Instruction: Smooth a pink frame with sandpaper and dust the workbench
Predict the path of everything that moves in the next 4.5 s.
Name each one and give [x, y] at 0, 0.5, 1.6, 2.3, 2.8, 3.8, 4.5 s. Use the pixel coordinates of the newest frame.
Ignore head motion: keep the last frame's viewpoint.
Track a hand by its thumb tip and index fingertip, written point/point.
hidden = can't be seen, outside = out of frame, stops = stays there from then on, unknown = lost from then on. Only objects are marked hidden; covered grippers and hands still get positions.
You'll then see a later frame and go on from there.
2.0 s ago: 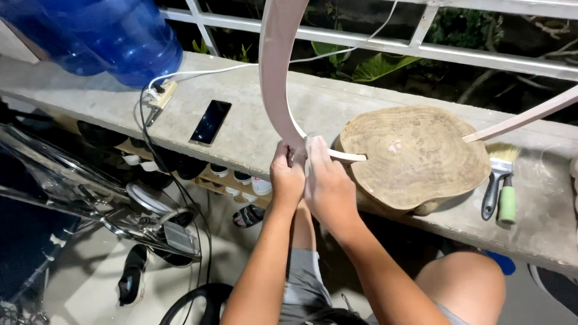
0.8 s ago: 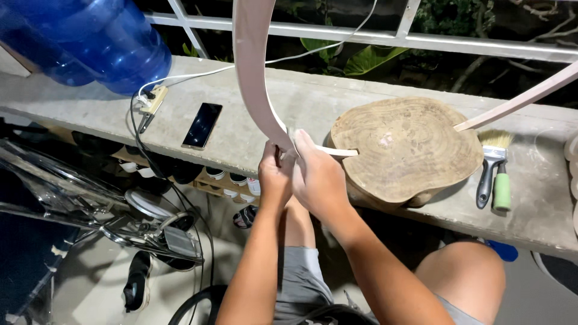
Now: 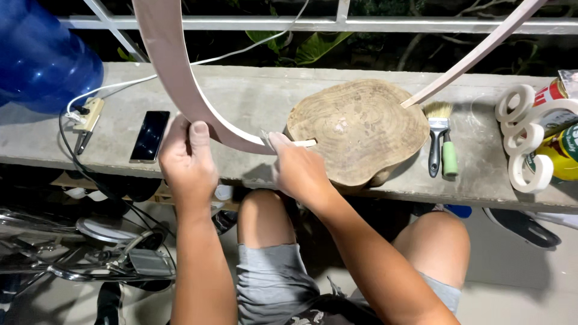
folded gray sandpaper: [266, 139] [255, 141] [281, 147] [237, 133] [285, 147] [238, 140] [197, 64]
left hand: [199, 125]/[204, 117] [197, 122]/[202, 113] [198, 125]/[200, 114] [200, 124]/[200, 113] [199, 123]/[199, 111] [206, 132]/[191, 108] [208, 131]/[192, 105]
right hand: [270, 163]/[261, 139] [264, 166]/[257, 140] [277, 182]/[276, 147] [257, 165]/[250, 137] [283, 170]/[276, 142] [236, 162]/[230, 120] [205, 149]/[200, 95]

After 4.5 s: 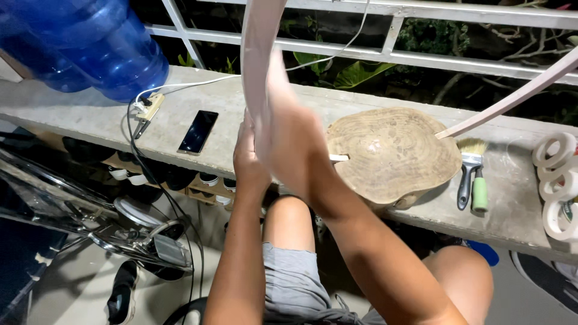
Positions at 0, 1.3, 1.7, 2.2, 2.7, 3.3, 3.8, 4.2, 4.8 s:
pink ring frame on a wooden slab base: [393, 153] [391, 151] [392, 153] [392, 150] [384, 150] [360, 158] [354, 157] [356, 158] [361, 157]
folded gray sandpaper: [271, 72] [317, 152] [326, 155] [396, 149] [447, 124] [383, 171] [431, 185] [474, 200] [570, 100]
left hand: [264, 129]/[254, 106] [312, 166]/[306, 160] [318, 182]/[313, 167] [344, 195]/[334, 177] [357, 191]/[331, 169] [323, 159]/[294, 143] [363, 179]/[359, 164] [456, 200]/[457, 184] [441, 174]/[453, 148]
right hand: [264, 142]/[266, 98] [317, 160]/[311, 158] [319, 180]/[321, 156] [399, 170]/[388, 150] [446, 139]/[446, 120] [386, 193]/[385, 165] [431, 195]/[431, 185] [463, 210]/[472, 198] outside

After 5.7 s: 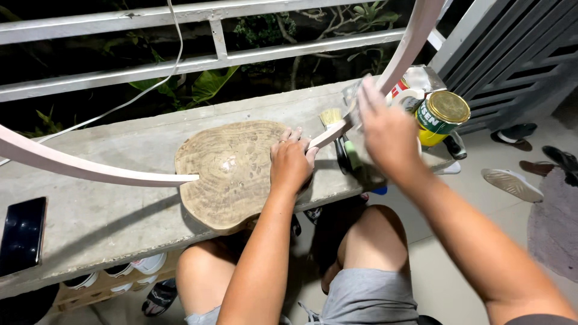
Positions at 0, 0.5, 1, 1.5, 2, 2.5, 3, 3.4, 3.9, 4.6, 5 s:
folded gray sandpaper: [355, 99] [325, 139] [320, 143] [350, 97] [359, 87] [321, 143] [332, 121] [349, 99] [349, 108] [359, 90] [362, 87]
right hand: [370, 123]/[353, 102] [352, 147]/[336, 126] [347, 153]/[328, 128] [366, 121]/[348, 93] [373, 108]/[359, 89] [343, 151]/[324, 130] [357, 143]/[329, 112] [367, 130]/[349, 114] [364, 128]/[343, 103] [380, 102]/[360, 83] [372, 103]/[363, 92]

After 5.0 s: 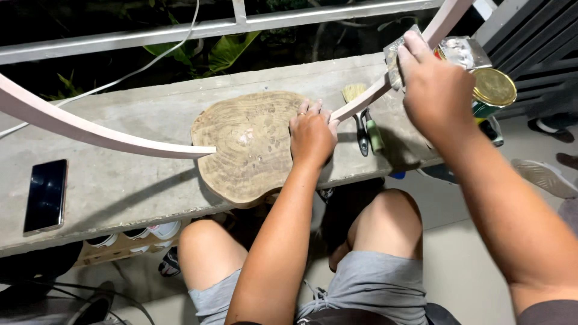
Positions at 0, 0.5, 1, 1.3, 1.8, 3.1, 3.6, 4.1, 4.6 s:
pink ring frame on a wooden slab base: [254, 145] [254, 147] [254, 148] [255, 147] [253, 148] [261, 145] [212, 168] [167, 197] [164, 197]
folded gray sandpaper: [399, 58] [359, 103] [400, 48] [387, 76] [458, 14] [392, 61] [320, 61] [256, 93] [252, 71]
left hand: [335, 125]/[330, 115] [337, 123]/[332, 116] [336, 123]/[331, 116] [336, 123]/[330, 116] [336, 124]/[331, 118] [333, 119]/[325, 110] [281, 126]/[271, 117] [235, 139]/[226, 138] [235, 134]/[226, 134]
right hand: [408, 77]/[399, 63] [401, 110]/[374, 81] [423, 65]/[399, 43] [413, 87]/[386, 64] [469, 6]/[472, 0] [415, 85]/[388, 52] [340, 72]/[313, 53] [282, 94]/[253, 87] [280, 73]/[252, 68]

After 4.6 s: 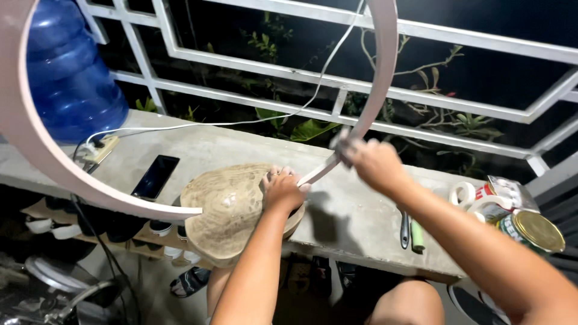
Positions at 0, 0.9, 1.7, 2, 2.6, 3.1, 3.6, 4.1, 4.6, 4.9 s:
folded gray sandpaper: [342, 146] [373, 81] [368, 96] [361, 123] [369, 96] [364, 98] [351, 137] [371, 75] [372, 73] [360, 92]
left hand: [309, 185]/[301, 183] [313, 184]/[310, 180] [314, 185]/[307, 182] [329, 175]/[322, 176] stops
right hand: [362, 154]/[344, 145] [382, 93]/[375, 76] [374, 120]/[368, 118] [376, 139]/[358, 119] [376, 109]/[374, 101] [375, 111]/[365, 97] [369, 140]/[357, 128] [379, 96]/[367, 75] [383, 86]/[373, 69] [372, 107]/[363, 89]

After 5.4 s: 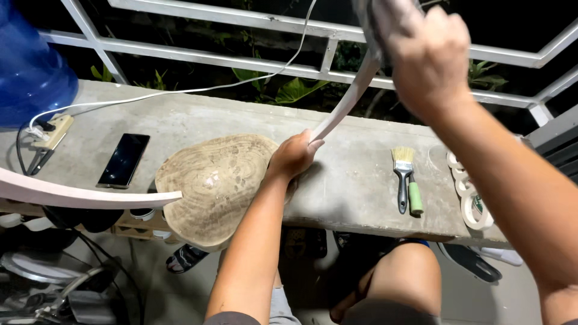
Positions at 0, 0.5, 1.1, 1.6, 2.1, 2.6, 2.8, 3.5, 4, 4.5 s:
pink ring frame on a wooden slab base: [221, 190] [221, 188] [221, 187] [219, 187] [224, 186] [227, 185] [233, 185] [240, 185] [231, 187] [235, 179]
folded gray sandpaper: [375, 25] [355, 85] [333, 90] [360, 23] [336, 112] [362, 185] [420, 162] [350, 169] [361, 164] [324, 165]
left hand: [322, 140]/[312, 145] [324, 139]/[314, 142] [325, 140]/[314, 142] [323, 141]/[312, 143] [317, 152]/[296, 121] [323, 153]/[307, 119] [322, 147]/[303, 121] [232, 209]/[219, 201] [190, 219]/[161, 216] [179, 203]/[164, 195]
right hand: [390, 39]/[370, 9] [373, 92]/[357, 86] [357, 102]/[355, 105] [364, 60]/[356, 37] [345, 128]/[336, 125] [379, 202]/[357, 175] [420, 173]/[415, 144] [353, 184]/[345, 164] [360, 181]/[357, 163] [327, 169]/[321, 154]

